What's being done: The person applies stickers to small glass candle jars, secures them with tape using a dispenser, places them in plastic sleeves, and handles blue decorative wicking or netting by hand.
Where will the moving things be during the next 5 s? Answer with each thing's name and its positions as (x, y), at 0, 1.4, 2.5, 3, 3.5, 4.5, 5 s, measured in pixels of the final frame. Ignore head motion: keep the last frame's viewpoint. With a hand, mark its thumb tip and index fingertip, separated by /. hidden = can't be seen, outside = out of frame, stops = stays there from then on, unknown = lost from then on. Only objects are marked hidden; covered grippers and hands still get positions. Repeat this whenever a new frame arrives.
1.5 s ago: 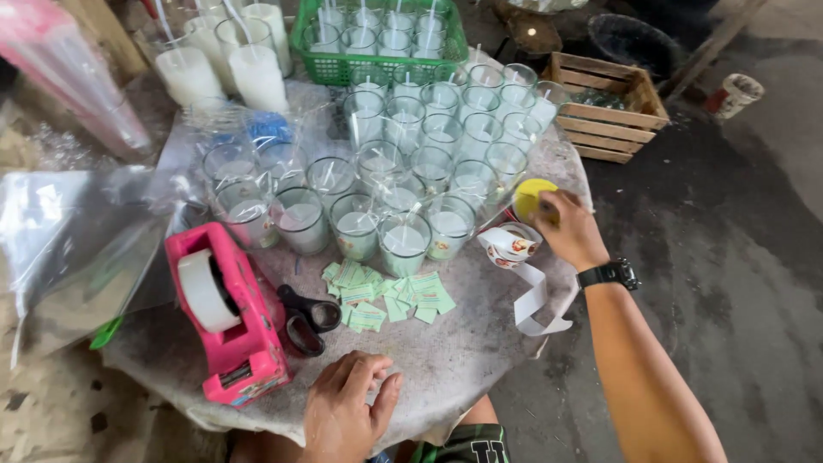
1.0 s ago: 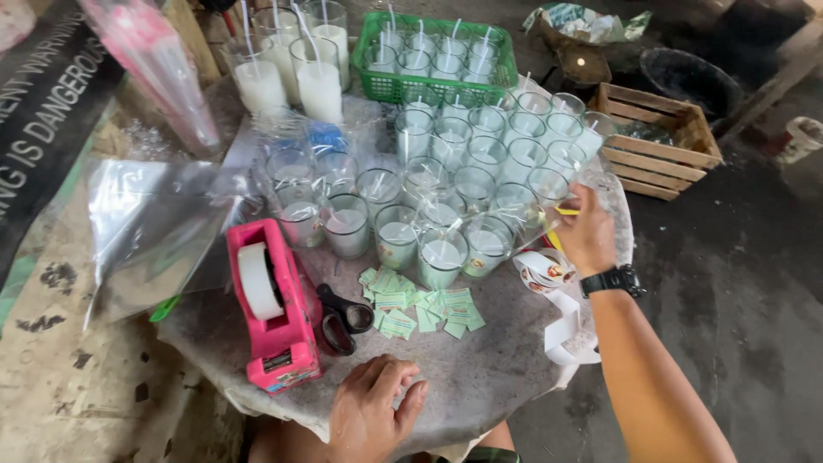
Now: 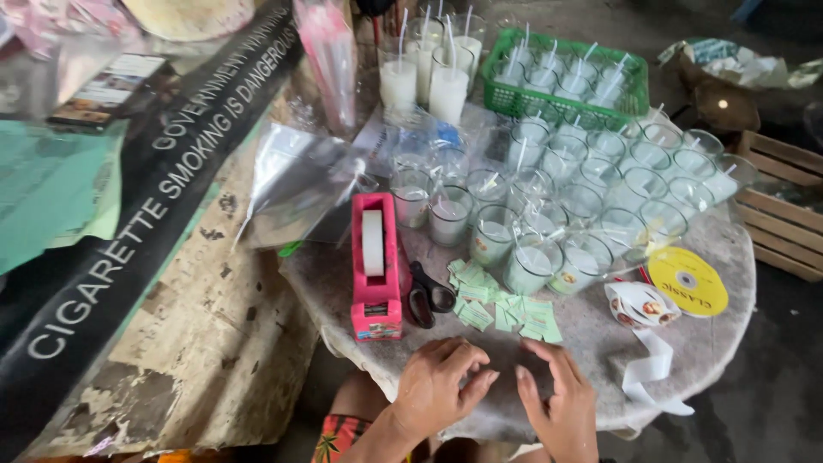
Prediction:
clear plastic sleeve: (302, 184) (302, 184) (313, 176) (310, 174) (312, 159) (470, 269) (481, 378)
left hand: (496, 372)/(484, 362) (450, 347)/(442, 340) (295, 177)/(293, 186) (297, 134)/(281, 136) (298, 113)/(283, 123) (437, 270)/(449, 271) (474, 377)/(431, 263)
right hand: (523, 369)/(524, 344) (521, 363)/(521, 346) (520, 367)/(518, 347) (521, 368)/(518, 350) (524, 368)/(521, 352) (539, 410)/(535, 346) (534, 389)/(508, 380)

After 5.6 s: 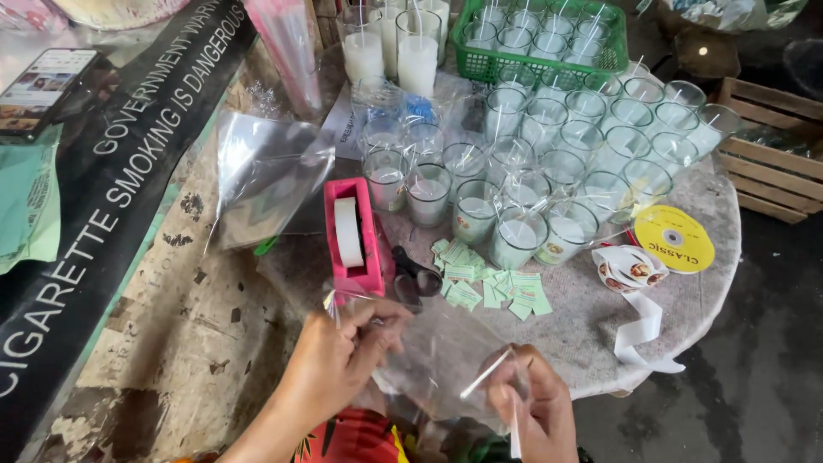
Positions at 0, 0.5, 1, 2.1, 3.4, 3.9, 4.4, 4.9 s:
clear plastic sleeve: (437, 358) (218, 138) (270, 174) (259, 182) stops
bundle of blue and white strands: (414, 112) (414, 112) (414, 112) (414, 112) (414, 112) (398, 118) (418, 88) (370, 113)
left hand: (394, 326)/(404, 320) (167, 151)/(174, 142) (252, 159)/(221, 158) (355, 323)/(306, 265) (320, 307)/(328, 291) unknown
right hand: (495, 380)/(491, 387) (520, 351)/(512, 333) (516, 356)/(502, 344) (505, 356)/(497, 343) (416, 58)/(415, 57) (423, 122)/(421, 103) (442, 81)/(444, 76) (391, 115)/(391, 97)

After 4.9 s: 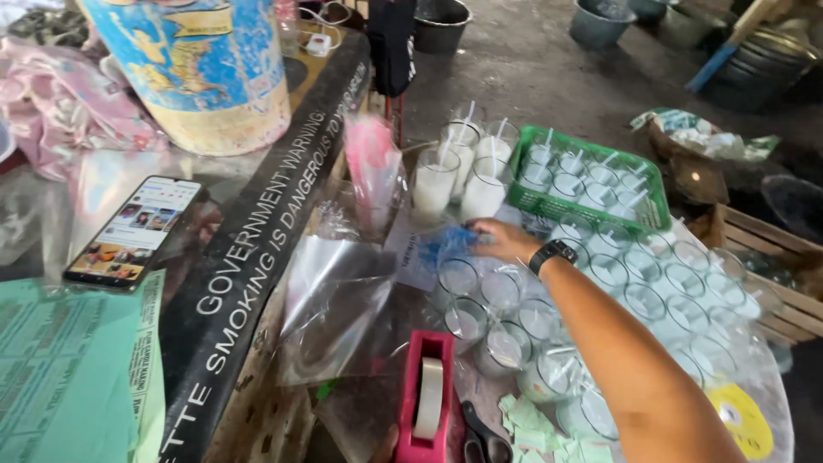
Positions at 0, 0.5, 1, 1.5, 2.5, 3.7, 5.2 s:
bundle of blue and white strands: (447, 244) (460, 246) (573, 144) outside outside outside outside
left hand: (396, 447)/(392, 428) (388, 457)/(394, 432) (433, 446)/(395, 418) outside/(387, 432) outside outside/(561, 457) outside
right hand: (471, 252)/(470, 233) (471, 239)/(471, 233) (561, 174)/(548, 169) outside outside outside outside

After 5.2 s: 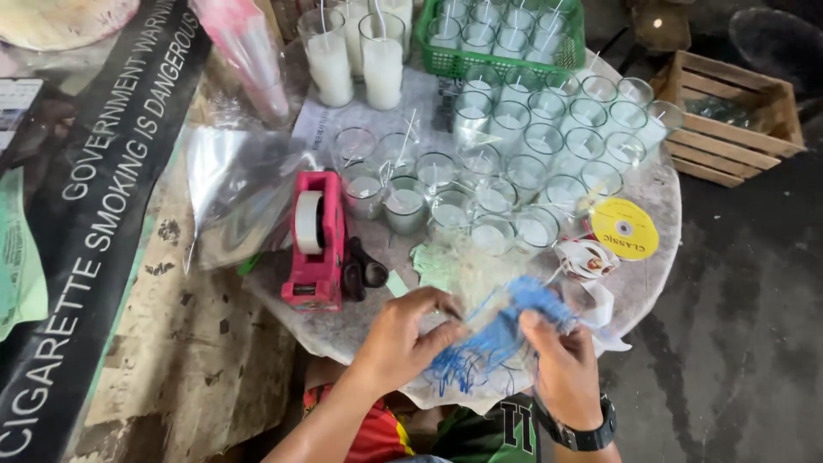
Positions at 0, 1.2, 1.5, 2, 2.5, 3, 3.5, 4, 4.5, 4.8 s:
bundle of blue and white strands: (502, 322) (569, 322) (542, 329) (550, 325) (534, 323) (540, 330) (553, 320) (540, 326) (574, 320) (541, 326)
left hand: (462, 326)/(457, 310) (282, 239)/(281, 227) (532, 277)/(528, 229) (311, 152)/(325, 167) (487, 318)/(484, 315) (476, 307)/(467, 320) (383, 282)/(382, 306) (504, 346)/(494, 343) (317, 269)/(325, 272) (512, 361)/(493, 334)
right hand: (532, 322)/(539, 325) (622, 302)/(613, 298) (591, 307)/(582, 303) (604, 300)/(595, 300) (588, 302)/(587, 290) (585, 302)/(587, 296) (608, 289)/(601, 287) (584, 295)/(587, 284) (627, 287)/(629, 288) (581, 293)/(586, 280)

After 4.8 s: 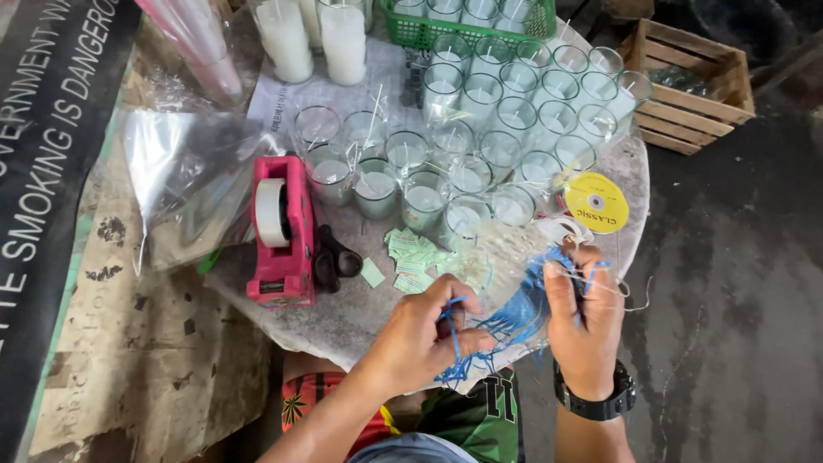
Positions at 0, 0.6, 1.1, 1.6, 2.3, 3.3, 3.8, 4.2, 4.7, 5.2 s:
bundle of blue and white strands: (517, 304) (567, 297) (514, 309) (575, 300) (518, 308) (530, 314) (531, 311) (541, 307) (559, 298) (536, 306)
left hand: (488, 340)/(469, 314) (310, 258)/(312, 264) (495, 336)/(488, 317) (313, 258)/(320, 260) (495, 344)/(480, 325) (487, 325)/(477, 308) (482, 313)/(479, 321) (477, 297)/(489, 303) (394, 270)/(392, 278) (511, 339)/(503, 330)
right hand: (555, 268)/(560, 254) (622, 259)/(621, 255) (550, 279)/(556, 266) (630, 261)/(627, 268) (542, 279)/(553, 265) (574, 280)/(580, 277) (574, 279)/(577, 276) (582, 277)/(582, 274) (612, 266)/(615, 268) (573, 278)/(578, 267)

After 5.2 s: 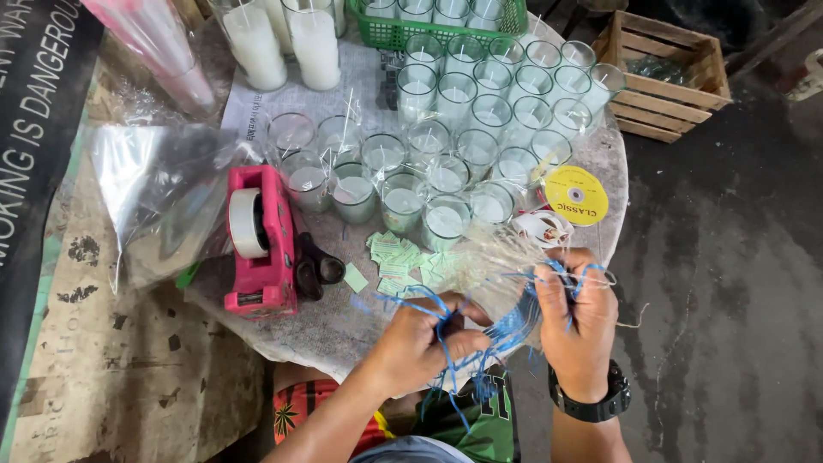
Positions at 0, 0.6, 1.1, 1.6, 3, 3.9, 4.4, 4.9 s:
bundle of blue and white strands: (512, 302) (544, 296) (509, 303) (557, 288) (554, 289) (611, 273) (526, 271) (484, 251)
left hand: (487, 337)/(480, 329) (304, 248)/(306, 250) (475, 326)/(475, 316) (303, 256)/(316, 252) (408, 284)/(406, 297) (355, 276)/(364, 271) (454, 292)/(458, 281) (431, 316)/(428, 304)
right hand: (546, 273)/(551, 261) (584, 266)/(588, 265) (538, 274)/(541, 262) (602, 259)/(598, 263) (595, 262)/(590, 271) (689, 239)/(685, 252) (573, 224)/(568, 228) (514, 207)/(518, 210)

